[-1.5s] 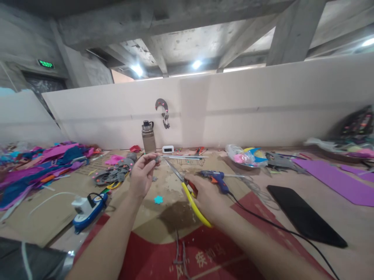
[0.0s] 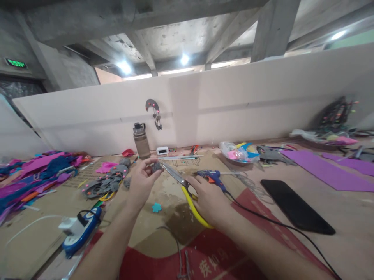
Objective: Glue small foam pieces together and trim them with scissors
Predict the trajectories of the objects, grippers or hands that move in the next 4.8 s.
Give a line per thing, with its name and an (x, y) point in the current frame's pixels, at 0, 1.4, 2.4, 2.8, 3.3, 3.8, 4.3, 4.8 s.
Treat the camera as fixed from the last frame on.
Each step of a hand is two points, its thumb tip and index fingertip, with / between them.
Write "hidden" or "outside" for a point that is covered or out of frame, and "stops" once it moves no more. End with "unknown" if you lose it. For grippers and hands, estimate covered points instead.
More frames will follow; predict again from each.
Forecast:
yellow and red handled scissors: (185, 186) (185, 192) (185, 193) (184, 194) (184, 194) (184, 196) (185, 196) (187, 193)
right hand: (190, 194)/(186, 180) (190, 197)/(186, 184) (189, 200)/(183, 190) (188, 201)/(182, 191) (188, 202)/(182, 194) (187, 202)/(180, 199) (189, 204)/(181, 199) (187, 201)/(181, 197)

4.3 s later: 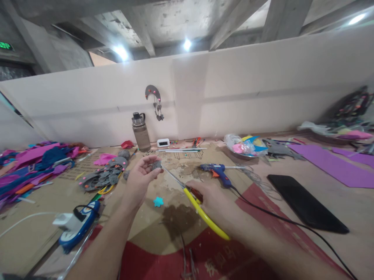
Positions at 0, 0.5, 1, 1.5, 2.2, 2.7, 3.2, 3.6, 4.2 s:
yellow and red handled scissors: (189, 192) (191, 189) (189, 183) (198, 177) (202, 179) (200, 178) (195, 181) (194, 181) (192, 182)
small gray foam flower piece: (157, 165) (157, 164) (155, 163) (177, 179) (180, 182) (178, 177) (168, 171) (163, 167) (162, 166)
left hand: (161, 168)/(156, 157) (160, 168)/(156, 158) (158, 168)/(155, 156) (181, 185)/(180, 169) (184, 189)/(184, 182) (182, 182)/(181, 182) (172, 175)/(171, 175) (167, 171)/(165, 170) (164, 170)/(162, 167)
right hand: (193, 200)/(184, 195) (191, 197)/(184, 192) (186, 189)/(185, 179) (189, 182)/(186, 177) (190, 183)/(190, 183) (191, 184)/(190, 176) (191, 187)/(187, 175) (195, 186)/(189, 176) (194, 188)/(188, 180)

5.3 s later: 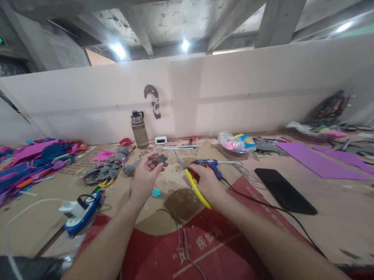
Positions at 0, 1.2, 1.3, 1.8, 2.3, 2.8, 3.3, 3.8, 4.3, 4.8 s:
yellow and red handled scissors: (188, 172) (183, 176) (182, 176) (182, 182) (183, 179) (182, 179) (173, 191) (176, 184) (188, 177) (187, 174)
small gray foam flower piece: (161, 159) (152, 158) (153, 158) (155, 158) (154, 158) (155, 159) (157, 162) (152, 159) stops
left hand: (163, 162)/(159, 154) (154, 159)/(152, 155) (154, 159)/(152, 156) (157, 160)/(154, 157) (158, 161)/(155, 156) (158, 161)/(155, 157) (158, 161)/(158, 159) (150, 158)/(152, 153) (158, 161)/(153, 152) (160, 164)/(155, 153)
right hand: (186, 176)/(184, 171) (179, 183)/(180, 173) (178, 184)/(179, 173) (177, 187)/(182, 188) (178, 185)/(182, 186) (179, 184)/(179, 181) (173, 192)/(178, 188) (174, 190)/(178, 184) (188, 180)/(189, 174) (187, 178)/(187, 170)

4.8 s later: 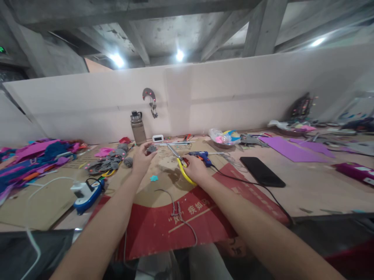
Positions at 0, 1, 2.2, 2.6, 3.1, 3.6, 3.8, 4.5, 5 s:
yellow and red handled scissors: (181, 162) (177, 167) (177, 167) (177, 167) (177, 168) (177, 169) (177, 169) (177, 166) (179, 164)
left hand: (157, 151)/(152, 143) (159, 157)/(159, 146) (160, 157)/(160, 149) (160, 157)/(160, 149) (160, 158)/(160, 149) (160, 158)/(160, 149) (160, 157)/(160, 149) (160, 157)/(160, 148) (160, 154)/(159, 151)

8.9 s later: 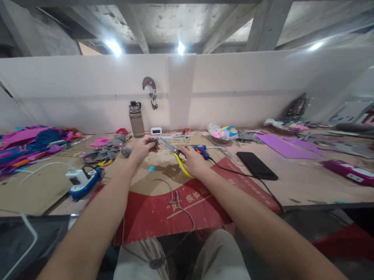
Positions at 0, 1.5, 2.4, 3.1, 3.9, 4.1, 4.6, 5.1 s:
left hand: (158, 143)/(157, 142) (159, 142)/(157, 135) (157, 138)/(157, 139) (157, 139)/(156, 138) (159, 142)/(158, 137) (158, 140)/(156, 135) stops

